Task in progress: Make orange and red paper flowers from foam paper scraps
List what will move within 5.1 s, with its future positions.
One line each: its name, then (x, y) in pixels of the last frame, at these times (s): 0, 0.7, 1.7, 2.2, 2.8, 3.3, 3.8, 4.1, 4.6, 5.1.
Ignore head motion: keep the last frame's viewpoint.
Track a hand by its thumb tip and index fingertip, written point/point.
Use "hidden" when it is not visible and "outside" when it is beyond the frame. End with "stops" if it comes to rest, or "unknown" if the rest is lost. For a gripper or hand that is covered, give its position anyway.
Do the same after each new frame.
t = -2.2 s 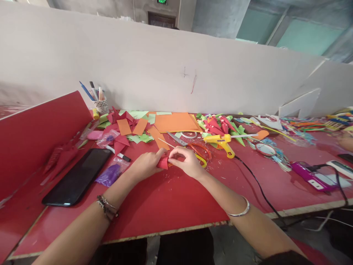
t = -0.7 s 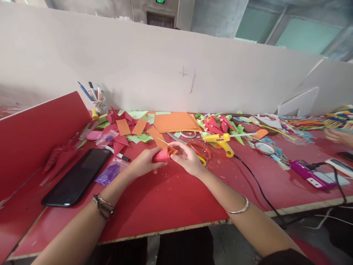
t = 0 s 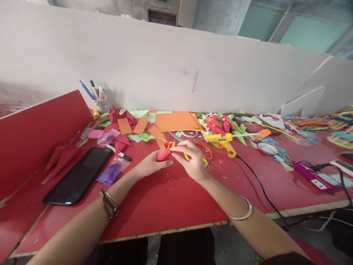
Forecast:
red and orange paper flower cone: (164, 152) (164, 153) (170, 157) (166, 164) (171, 159) (172, 155) (170, 154) (169, 165) (166, 155) (167, 142)
left hand: (173, 161)/(173, 158) (173, 162)/(169, 162) (173, 168)/(175, 160) (163, 160)/(166, 161) (171, 167)/(170, 168) (172, 169)/(171, 170) (169, 162)/(171, 160) (168, 160)/(168, 161) (169, 161)/(166, 165) (173, 161)/(169, 168)
right hand: (175, 154)/(169, 151) (173, 155)/(167, 152) (168, 165)/(165, 153) (165, 172)/(160, 157) (165, 169)/(164, 153) (171, 163)/(167, 151) (167, 168)/(166, 144) (168, 164)/(161, 156) (167, 163)/(164, 157) (167, 156)/(166, 159)

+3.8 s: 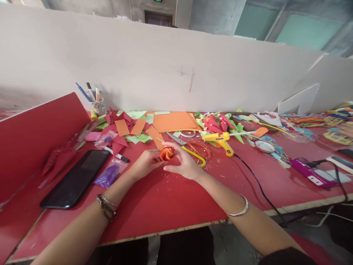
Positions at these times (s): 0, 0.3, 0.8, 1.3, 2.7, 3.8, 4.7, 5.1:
red and orange paper flower cone: (167, 155) (167, 166) (163, 156) (165, 143) (235, 135) (167, 160) (167, 156) (167, 156)
plastic bag of purple clay: (110, 174) (110, 174) (110, 174) (110, 174) (110, 174) (115, 171) (131, 178) (138, 171)
left hand: (167, 162)/(169, 160) (166, 160)/(166, 161) (167, 162)/(164, 166) (170, 161)/(167, 169) (168, 163)/(169, 166) (118, 175)/(115, 168) (136, 184)/(143, 160) (146, 184)/(146, 170)
right hand: (164, 169)/(163, 145) (166, 165)/(158, 157) (164, 164)/(161, 158) (165, 157)/(163, 160) (227, 154)/(222, 159) (170, 176)/(173, 182) (146, 175)/(144, 183) (151, 174)/(150, 183)

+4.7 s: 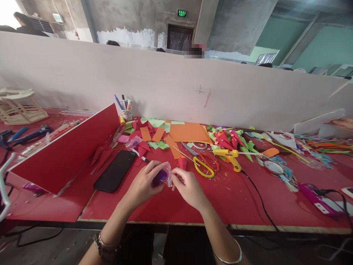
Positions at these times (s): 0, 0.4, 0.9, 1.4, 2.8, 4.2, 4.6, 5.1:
plastic bag of purple clay: (162, 177) (167, 173) (172, 173) (170, 169) (177, 180) (173, 181) (148, 163) (146, 164)
small ball of purple clay: hidden hidden hidden hidden hidden (183, 177) (196, 159) (198, 149)
left hand: (162, 182)/(169, 164) (170, 183)/(171, 172) (169, 177)/(164, 186) (172, 177)/(168, 185) (175, 174)/(172, 176) (172, 174)/(172, 177) (148, 166)/(142, 157) (181, 151)/(177, 151)
right hand: (171, 176)/(169, 182) (175, 176)/(174, 182) (178, 179)/(180, 185) (179, 180)/(173, 178) (177, 183)/(172, 174) (183, 178)/(179, 178) (202, 163)/(195, 160) (200, 148)/(197, 156)

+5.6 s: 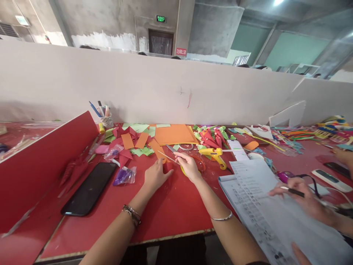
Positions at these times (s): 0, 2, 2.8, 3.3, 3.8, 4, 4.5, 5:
red and orange paper flower cone: (167, 166) (167, 166) (167, 166) (167, 166) (167, 166) (167, 166) (158, 159) (159, 161)
left hand: (171, 169)/(165, 161) (139, 156)/(160, 150) (143, 155)/(165, 151) (144, 156)/(162, 151) (152, 150)/(164, 149) (165, 163)/(155, 149) (159, 166)/(155, 153) (160, 167)/(161, 157)
right hand: (178, 157)/(174, 153) (142, 177)/(143, 154) (148, 177)/(146, 155) (150, 182)/(145, 161) (168, 160)/(160, 154) (177, 154)/(172, 151) (174, 156)/(172, 153) (174, 155)/(170, 151)

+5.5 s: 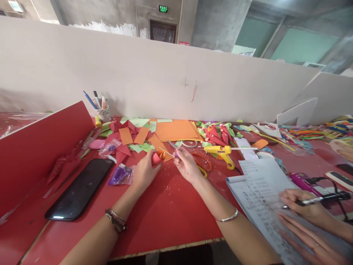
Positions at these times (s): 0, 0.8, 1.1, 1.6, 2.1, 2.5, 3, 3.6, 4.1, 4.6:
red and orange paper flower cone: (158, 158) (157, 161) (160, 166) (155, 164) (156, 166) (154, 165) (154, 165) (158, 168) (152, 165) (156, 163)
small ball of purple clay: (175, 155) (171, 159) (167, 162) (162, 158) (165, 159) (162, 156) (162, 155) (168, 162) (161, 157) (166, 156)
left hand: (159, 162)/(158, 153) (161, 161)/(161, 149) (169, 165)/(170, 159) (163, 158)/(165, 155) (163, 158)/(166, 152) (163, 158)/(168, 156) (163, 159)/(169, 153) (167, 163)/(173, 157) (161, 157)/(165, 159) (166, 159)/(166, 166)
right hand: (177, 151)/(176, 153) (177, 155)/(177, 159) (174, 162)/(173, 162) (172, 163)/(165, 159) (170, 162)/(167, 161) (167, 162)/(168, 161) (168, 161)/(168, 160) (168, 161)/(168, 160) (170, 160)/(168, 157) (164, 168)/(161, 159)

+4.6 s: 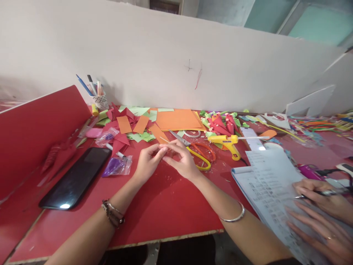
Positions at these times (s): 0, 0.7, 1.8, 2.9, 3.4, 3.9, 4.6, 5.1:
left hand: (167, 148)/(166, 155) (164, 157)/(160, 146) (164, 154)/(162, 148) (163, 154)/(162, 147) (161, 154)/(162, 143) (162, 153)/(162, 143) (162, 153)/(162, 148) (166, 157)/(166, 148)
right hand: (165, 157)/(161, 147) (176, 144)/(175, 141) (170, 151)/(168, 146) (171, 149)/(168, 140) (173, 147)/(169, 137) (172, 150)/(166, 136) (170, 152)/(164, 136) (172, 148)/(167, 140)

